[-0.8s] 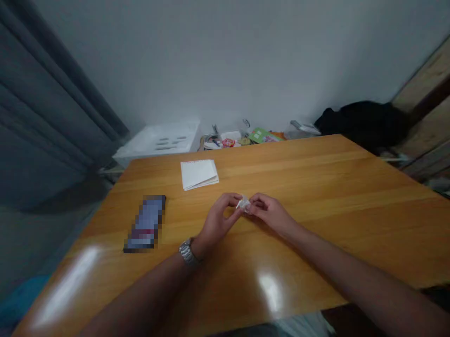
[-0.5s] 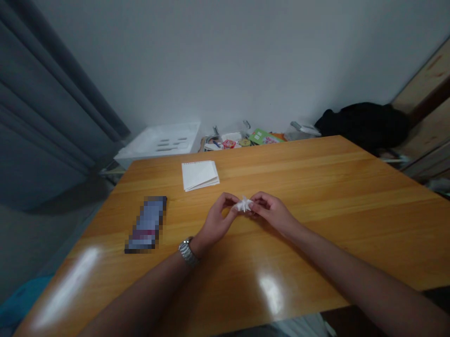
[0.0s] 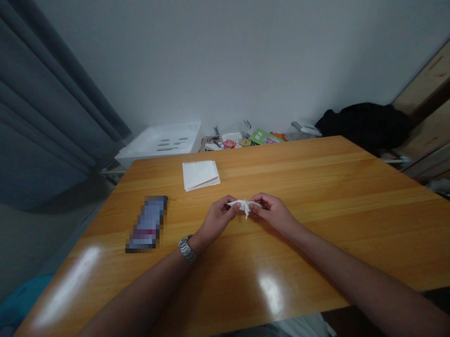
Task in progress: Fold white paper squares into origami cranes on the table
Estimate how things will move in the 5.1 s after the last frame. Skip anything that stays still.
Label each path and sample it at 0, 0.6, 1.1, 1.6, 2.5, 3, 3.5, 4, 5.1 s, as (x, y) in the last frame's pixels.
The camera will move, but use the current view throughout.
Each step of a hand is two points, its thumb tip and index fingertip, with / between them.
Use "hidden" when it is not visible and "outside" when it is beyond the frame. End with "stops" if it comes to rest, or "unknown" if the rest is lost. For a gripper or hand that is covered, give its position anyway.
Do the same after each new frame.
white origami crane: (245, 206) (243, 205) (243, 203) (243, 203) (243, 204) (245, 203) (245, 203) (243, 207) (264, 185)
left hand: (240, 205)/(238, 209) (237, 201)/(233, 210) (236, 200)/(233, 209) (236, 200)/(232, 209) (237, 201)/(234, 208) (237, 201)/(234, 209) (236, 200)/(233, 208) (235, 201)/(233, 210) (230, 197)/(234, 205)
right hand: (249, 205)/(250, 206) (251, 203)/(252, 207) (251, 201)/(254, 206) (252, 202)/(254, 206) (253, 202)/(252, 206) (255, 199)/(255, 206) (254, 201)/(257, 207) (254, 203)/(250, 197) (270, 183)/(271, 184)

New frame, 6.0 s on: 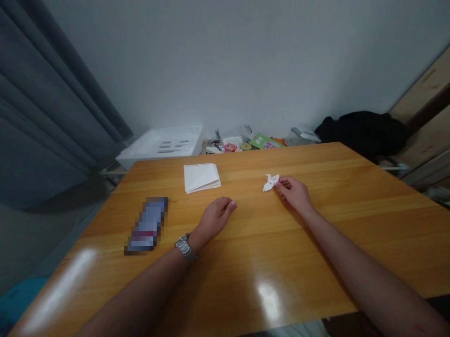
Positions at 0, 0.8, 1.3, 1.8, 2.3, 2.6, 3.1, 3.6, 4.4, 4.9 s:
white paper sheet with perforated edge: (201, 176) (201, 176) (201, 176) (201, 176) (202, 172) (202, 172) (204, 174) (214, 175) (239, 201) (241, 214)
left hand: (235, 203)/(235, 210) (235, 208)/(236, 210) (235, 207)/(236, 209) (213, 183)/(215, 181) (210, 184)/(208, 178) (209, 185)/(208, 180) (202, 179)/(200, 181) (204, 181)/(201, 184) (234, 222)/(237, 221) (239, 223)/(240, 226)
right hand: (276, 183)/(278, 185) (250, 209)/(244, 199) (249, 215)/(242, 202) (249, 215)/(241, 201) (249, 215)/(242, 201) (249, 214)/(242, 201) (249, 214)/(241, 201) (250, 210)/(243, 200) (266, 189)/(266, 197) (246, 216)/(237, 201)

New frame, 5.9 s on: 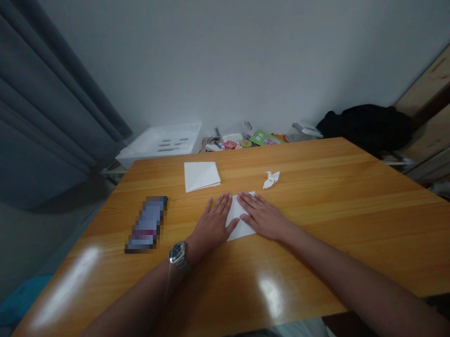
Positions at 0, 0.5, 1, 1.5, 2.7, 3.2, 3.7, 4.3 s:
left hand: (237, 220)/(233, 198) (238, 221)/(231, 198) (240, 239)/(239, 214) (237, 236)/(239, 214) (235, 222)/(238, 215) (233, 212)/(234, 202) (231, 212)/(230, 201) (231, 212)/(230, 203)
right hand: (242, 217)/(238, 198) (245, 213)/(243, 194) (245, 212)/(244, 193) (250, 218)/(244, 201) (255, 233)/(248, 219) (249, 209)/(247, 208) (248, 210)/(246, 203) (249, 209)/(248, 200)

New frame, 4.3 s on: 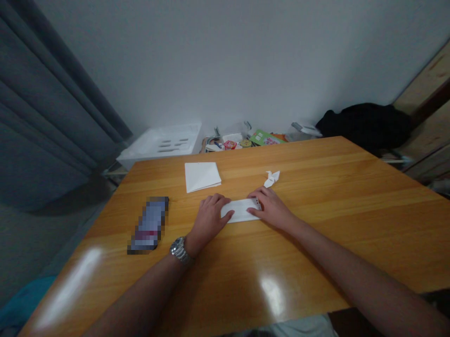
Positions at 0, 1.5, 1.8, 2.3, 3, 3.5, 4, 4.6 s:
left hand: (232, 211)/(231, 203) (237, 226)/(242, 210) stops
right hand: (250, 209)/(249, 200) (249, 207)/(251, 203) (249, 206)/(252, 202) (249, 205)/(252, 202) (249, 205)/(253, 203) (249, 205)/(252, 203) (249, 226)/(243, 219) (249, 231)/(242, 221)

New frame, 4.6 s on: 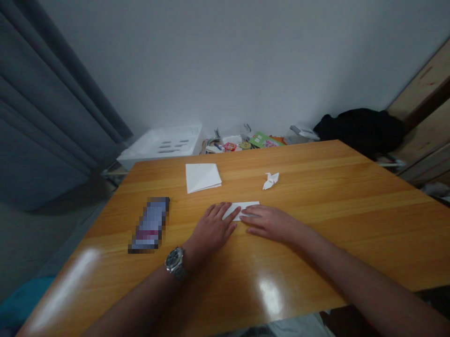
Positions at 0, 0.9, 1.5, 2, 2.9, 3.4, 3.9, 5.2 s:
white paper sheet with perforated edge: (241, 210) (242, 211) (241, 211) (241, 211) (244, 212) (242, 214) (243, 229) (247, 232)
left hand: (236, 225)/(241, 208) (236, 226)/(240, 209) (225, 227)/(226, 207) (237, 240)/(241, 223) (238, 216)/(239, 217) (236, 207)/(232, 209) (237, 206)/(234, 207) (238, 208)/(234, 213)
right hand: (248, 231)/(242, 221) (261, 238)/(249, 220) (266, 235)/(254, 218) (264, 234)/(253, 221) (257, 212)/(256, 214) (251, 204)/(248, 206) (248, 212)/(251, 219) (251, 209)/(256, 216)

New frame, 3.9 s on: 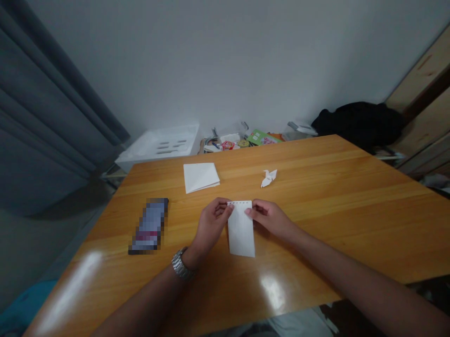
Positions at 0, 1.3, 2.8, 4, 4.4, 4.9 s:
white paper sheet with perforated edge: (241, 227) (246, 230) (249, 232) (247, 229) (243, 238) (244, 232)
left hand: (234, 205)/(232, 205) (236, 207)/(232, 212) (236, 209)/(233, 216) (238, 210)/(238, 215) (240, 215)/(237, 221) (243, 217)/(242, 220)

